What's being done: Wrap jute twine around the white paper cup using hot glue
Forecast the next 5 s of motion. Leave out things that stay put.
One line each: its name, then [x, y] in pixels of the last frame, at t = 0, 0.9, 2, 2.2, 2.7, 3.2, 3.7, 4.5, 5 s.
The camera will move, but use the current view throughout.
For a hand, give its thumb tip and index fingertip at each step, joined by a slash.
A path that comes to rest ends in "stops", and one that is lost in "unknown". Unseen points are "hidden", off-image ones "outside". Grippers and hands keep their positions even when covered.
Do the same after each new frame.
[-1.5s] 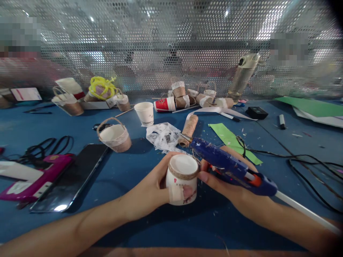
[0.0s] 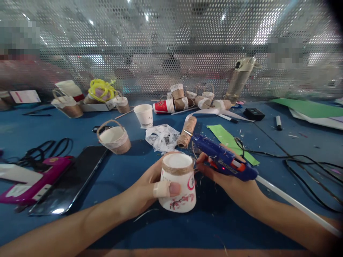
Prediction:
white paper cup with red print and twine band: [178, 183] [172, 170] [173, 174] [173, 172] [172, 169] stops
blue hot glue gun: [224, 158] [264, 189] [246, 183] [247, 192] [238, 197] [236, 197] [238, 191] [242, 193] [241, 190]
spool of jute twine: [187, 131] [176, 135] stops
left hand: [179, 191]/[188, 164] [169, 166]/[181, 151] [170, 172]/[184, 158] [173, 177]/[180, 156] [181, 173]/[177, 153] [181, 173]/[175, 151] [175, 174]/[178, 153] [175, 179]/[179, 157] [175, 180]/[178, 156]
right hand: [198, 167]/[205, 163] [214, 207]/[228, 194] [223, 180]/[239, 185] [224, 181]/[239, 189] [229, 172]/[237, 187] [223, 176]/[237, 187] stops

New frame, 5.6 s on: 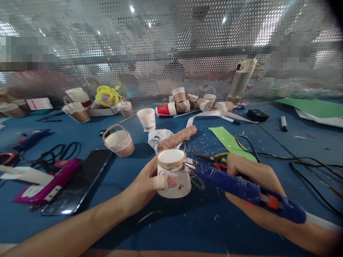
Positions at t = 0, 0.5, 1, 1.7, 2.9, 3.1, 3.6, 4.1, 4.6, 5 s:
white paper cup with red print and twine band: [173, 174] [177, 174] [181, 177] [181, 177] [183, 184] [183, 184] [183, 186] [184, 182] [180, 177] [179, 177]
blue hot glue gun: [245, 191] [252, 179] [236, 180] [234, 166] [230, 166] [227, 164] [224, 163] [221, 161] [219, 158] [219, 163]
left hand: [176, 181]/[182, 160] [184, 180]/[184, 159] [193, 184]/[185, 160] [192, 184]/[184, 161] [194, 189]/[189, 166] [194, 191]/[190, 167] [191, 186]/[192, 168] [191, 181]/[193, 166] [187, 178]/[188, 158] [185, 183]/[184, 158]
right hand: [230, 187]/[241, 190] [226, 174]/[233, 180] [205, 182]/[210, 176] [205, 174]/[214, 180] [202, 173]/[210, 176] [202, 172]/[210, 176] [202, 169]/[208, 172] [201, 167]/[207, 167] [196, 165]/[204, 164] [196, 167]/[203, 164]

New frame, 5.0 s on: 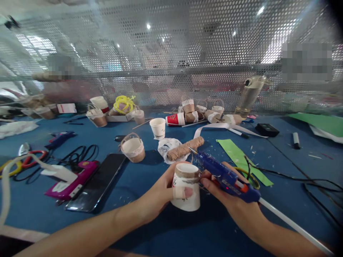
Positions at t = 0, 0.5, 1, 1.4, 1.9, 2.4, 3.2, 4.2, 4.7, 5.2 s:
white paper cup with red print and twine band: [186, 187] [184, 184] [183, 184] [184, 184] [182, 183] [182, 183] [182, 184] [182, 181] [182, 180] [184, 186]
blue hot glue gun: [226, 177] [244, 188] [250, 196] [247, 206] [247, 206] [245, 204] [245, 209] [219, 183] [221, 180] [222, 171]
left hand: [193, 194]/[191, 168] [186, 185]/[193, 168] [181, 186]/[191, 165] [185, 188]/[191, 165] [185, 187]/[188, 162] [184, 190]/[185, 161] [186, 191]/[190, 170] [192, 184]/[188, 164] [193, 185]/[187, 163] [194, 190]/[190, 170]
right hand: [203, 179]/[210, 176] [217, 185]/[216, 180] [229, 191]/[243, 203] [230, 201]/[246, 206] [231, 198]/[246, 206] [233, 196]/[247, 205] [234, 206]/[246, 205] [198, 191]/[203, 179] [201, 184]/[206, 182] [200, 179]/[207, 183]

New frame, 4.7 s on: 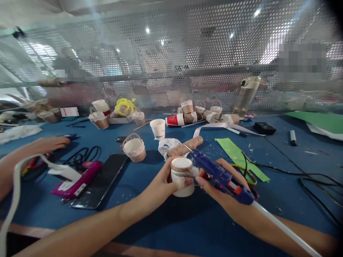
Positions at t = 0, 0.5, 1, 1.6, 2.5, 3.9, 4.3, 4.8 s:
white paper cup with red print and twine band: [183, 177] [184, 182] [185, 185] [185, 186] [185, 185] [188, 200] [190, 206] [182, 181]
blue hot glue gun: [219, 175] [220, 167] [219, 166] [220, 165] [220, 169] [225, 173] [233, 167] [245, 192]
left hand: [193, 181]/[187, 161] [194, 186]/[190, 167] [194, 189]/[192, 171] [190, 188]/[194, 171] [191, 188]/[191, 169] [187, 211]/[202, 188] [187, 222]/[204, 189] [181, 180]/[192, 166]
right hand: [200, 180]/[205, 177] [199, 175]/[206, 179] [199, 175]/[207, 180] [202, 174]/[207, 177] [202, 176]/[207, 175] [209, 181]/[208, 165] [210, 173]/[214, 171] [217, 204]/[221, 197]

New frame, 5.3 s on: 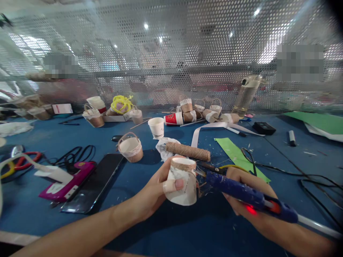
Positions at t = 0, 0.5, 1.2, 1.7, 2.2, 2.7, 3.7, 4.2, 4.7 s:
white paper cup with red print and twine band: [182, 181] [182, 179] [181, 178] [181, 177] [181, 178] [180, 180] [186, 180] [187, 182] [188, 186]
blue hot glue gun: [247, 195] [244, 204] [245, 208] [245, 209] [245, 206] [244, 200] [236, 195] [240, 186] [238, 179]
left hand: [185, 182]/[189, 164] [186, 184]/[181, 159] [188, 184]/[180, 159] [187, 185]/[181, 160] [183, 184]/[183, 157] [180, 183]/[181, 155] [196, 186]/[186, 163] [196, 187]/[186, 164] [198, 191]/[188, 168]
right hand: [226, 191]/[241, 203] [227, 200]/[243, 205] [230, 190]/[244, 204] [229, 195]/[243, 205] [230, 194]/[245, 204] [231, 198]/[245, 203] [205, 209]/[209, 188] [210, 189]/[214, 187] [210, 185]/[216, 189]

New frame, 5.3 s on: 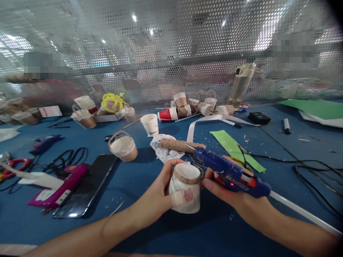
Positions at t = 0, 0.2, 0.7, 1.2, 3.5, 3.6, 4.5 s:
white paper cup with red print and twine band: [185, 188] [186, 189] [186, 191] [184, 187] [175, 175] stops
blue hot glue gun: [230, 172] [231, 172] [230, 173] [229, 172] hidden [245, 206] [241, 187]
left hand: [192, 192]/[186, 167] [194, 193]/[187, 167] [192, 197]/[188, 168] [191, 191]/[190, 166] [181, 180]/[177, 154] [180, 182]/[178, 154] [173, 177]/[177, 155]

